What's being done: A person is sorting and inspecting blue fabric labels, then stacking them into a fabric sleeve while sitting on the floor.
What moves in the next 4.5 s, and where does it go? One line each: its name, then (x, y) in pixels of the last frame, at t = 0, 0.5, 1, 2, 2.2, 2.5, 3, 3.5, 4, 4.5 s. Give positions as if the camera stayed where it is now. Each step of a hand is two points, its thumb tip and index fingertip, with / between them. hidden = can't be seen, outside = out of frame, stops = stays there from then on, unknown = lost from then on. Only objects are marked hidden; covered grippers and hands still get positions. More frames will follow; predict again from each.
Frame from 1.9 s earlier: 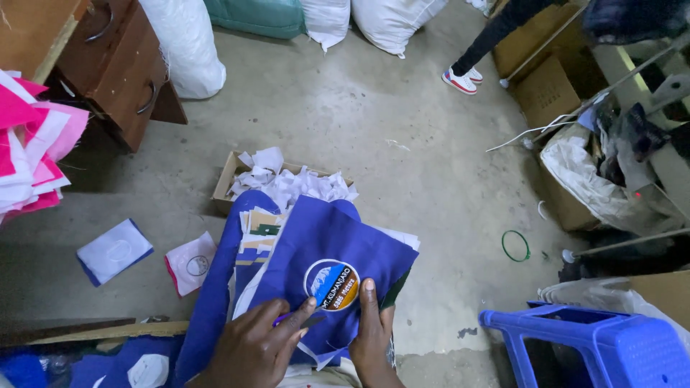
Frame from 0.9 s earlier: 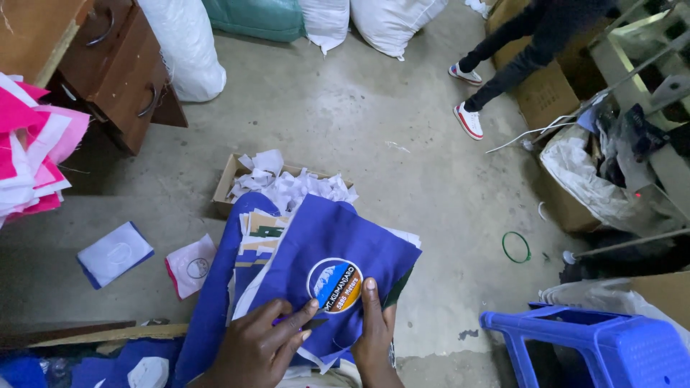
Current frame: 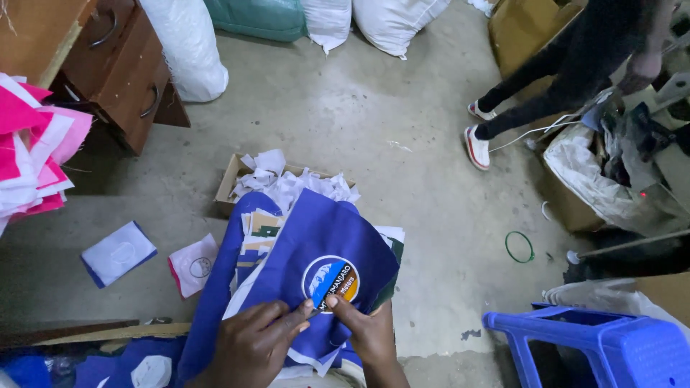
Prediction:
blue fabric label with round logo: (325, 269) (323, 276) (314, 276) (311, 277) (311, 278) (312, 277) (309, 279) (306, 282) (321, 277) (319, 278)
green fabric label with round logo: (394, 264) (386, 254) (375, 269) (369, 272) (368, 273) (371, 272) (367, 271) (365, 272) (386, 260) (387, 270)
purple-handled thread snips: (305, 317) (291, 308) (309, 311) (309, 320) (309, 320) (293, 311) (315, 326) (288, 313) (302, 314) (301, 317)
left hand: (300, 328)/(307, 307) (308, 330)/(297, 288) (292, 315)/(307, 301) (306, 326)/(305, 306) (306, 324)/(304, 306) (293, 318)/(297, 307) (300, 333)/(309, 311) (290, 320)/(297, 309) (296, 329)/(305, 299) (293, 333)/(305, 302)
right hand: (331, 300)/(344, 269) (331, 303)/(341, 272) (330, 305)/(330, 280) (324, 305)/(331, 272) (323, 307)/(327, 278) (325, 305)/(333, 271) (323, 306)/(334, 271) (322, 310)/(327, 273) (334, 299)/(344, 265) (330, 305)/(348, 267)

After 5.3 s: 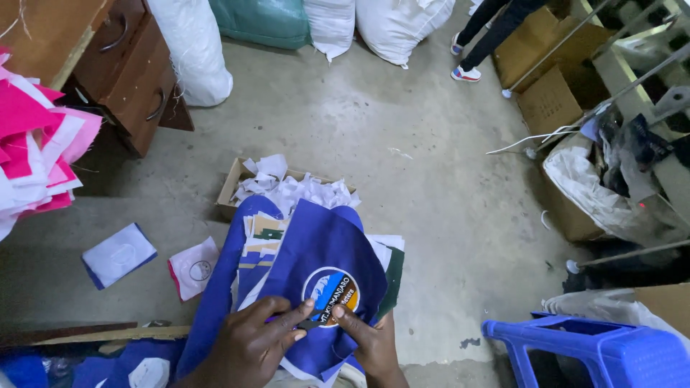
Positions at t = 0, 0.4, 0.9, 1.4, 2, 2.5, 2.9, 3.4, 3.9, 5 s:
green fabric label with round logo: (392, 275) (391, 270) (389, 275) (387, 274) (385, 275) (382, 276) (388, 274) (385, 276) (378, 277) (383, 280)

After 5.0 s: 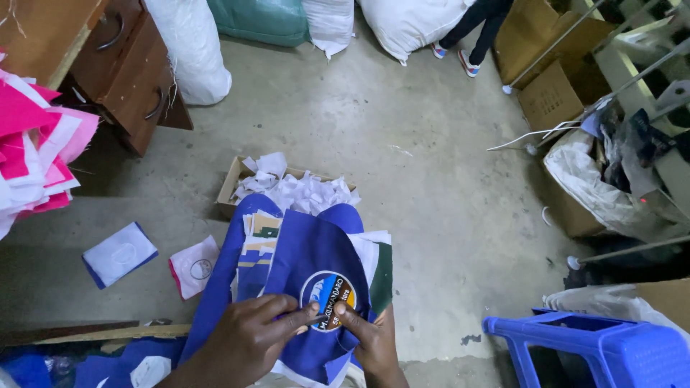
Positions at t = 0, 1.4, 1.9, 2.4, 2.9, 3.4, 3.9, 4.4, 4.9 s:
blue fabric label with round logo: (319, 288) hidden hidden (295, 272) (313, 272) (318, 273) (316, 274) (314, 274) (311, 275)
green fabric label with round logo: (382, 277) hidden hidden (374, 219) (392, 244) (387, 263) stops
purple-handled thread snips: (309, 321) outside outside stops
purple lighter: hidden outside outside (58, 297) (267, 298) (303, 302) (306, 293) (305, 292) (299, 285)
left hand: (294, 328)/(313, 311) outside outside outside (271, 329)/(288, 321) (302, 286)/(301, 320) (306, 281)/(305, 313) (306, 281)/(304, 312) (296, 273)/(297, 308)

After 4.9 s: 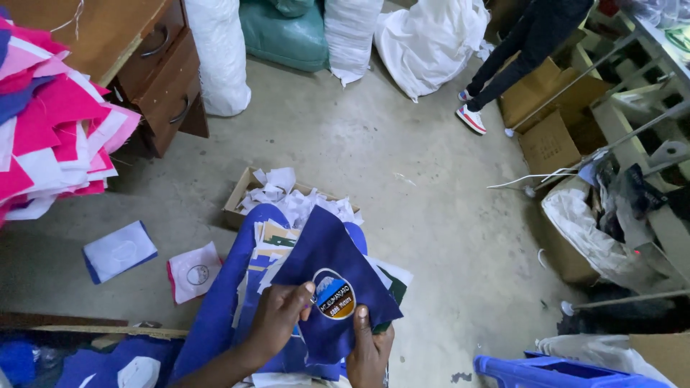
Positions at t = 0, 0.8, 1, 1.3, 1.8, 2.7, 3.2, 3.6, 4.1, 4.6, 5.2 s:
blue fabric label with round logo: (335, 282) (330, 289) (325, 292) (324, 287) (308, 317) (291, 321) (274, 281) stops
green fabric label with round logo: (395, 289) (385, 296) (376, 299) (372, 295) (366, 290) (391, 291) (372, 293) (357, 294) (339, 295) (350, 290) (355, 285)
purple-handled thread snips: outside outside outside outside outside outside outside outside (10, 275) (310, 313) (311, 315)
purple lighter: (308, 297) (305, 294) (305, 293) (309, 302) (274, 278) (260, 277) outside outside hidden hidden hidden
left hand: (307, 286)/(304, 320) (304, 279)/(302, 314) (303, 278)/(303, 313) (312, 296)/(304, 327) (301, 311)/(273, 267) (261, 292)/(254, 271) outside outside (16, 302)/(19, 283) (302, 328)/(315, 296) (302, 329)/(312, 301)
right hand: (364, 309)/(357, 295) (357, 312)/(350, 301) (350, 315)/(345, 303) (348, 312)/(342, 303) (331, 314)/(346, 292) (429, 308)/(410, 302) unknown

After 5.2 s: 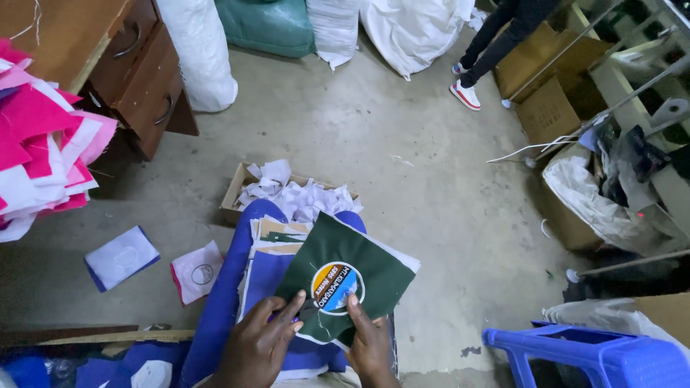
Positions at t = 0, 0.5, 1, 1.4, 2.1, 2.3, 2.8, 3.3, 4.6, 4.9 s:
right hand: (351, 300)/(345, 287) (350, 302)/(344, 289) (353, 302)/(346, 287) (358, 297)/(348, 285) (361, 297)/(344, 288) (360, 299)/(354, 286) (342, 317)/(351, 290) (347, 310)/(346, 292) (354, 306)/(345, 294) (346, 319)/(347, 301)

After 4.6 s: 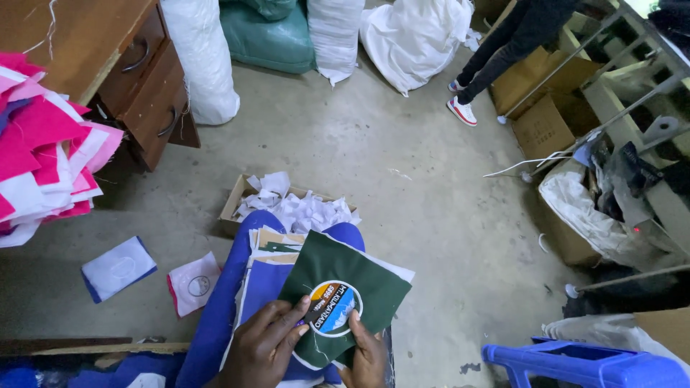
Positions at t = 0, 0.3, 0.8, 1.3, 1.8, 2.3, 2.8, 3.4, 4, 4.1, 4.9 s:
green fabric label with round logo: (343, 300) (343, 299) (345, 297) (345, 298) (343, 301) (335, 312) (336, 308) (343, 303) stops
purple-handled thread snips: (307, 318) (308, 317) (308, 315) (307, 317) (304, 314) (281, 312) (255, 296) (302, 309) stops
left hand: (301, 331)/(307, 303) (300, 329)/(306, 303) (300, 329)/(307, 302) (298, 329)/(306, 302) (296, 327)/(307, 303) (291, 320)/(296, 294) (276, 296)/(274, 289) (302, 321)/(304, 289) (300, 323)/(303, 291) (300, 323)/(304, 290) (297, 318)/(301, 290)
right hand: (353, 317)/(345, 306) (346, 330)/(347, 312) (355, 318)/(351, 300) (357, 318)/(350, 307) (357, 316)/(350, 304) (355, 323)/(348, 309) (354, 329)/(352, 310) (355, 322)/(350, 300) (361, 320)/(350, 303) (362, 319)/(349, 304) (353, 320)/(344, 301)

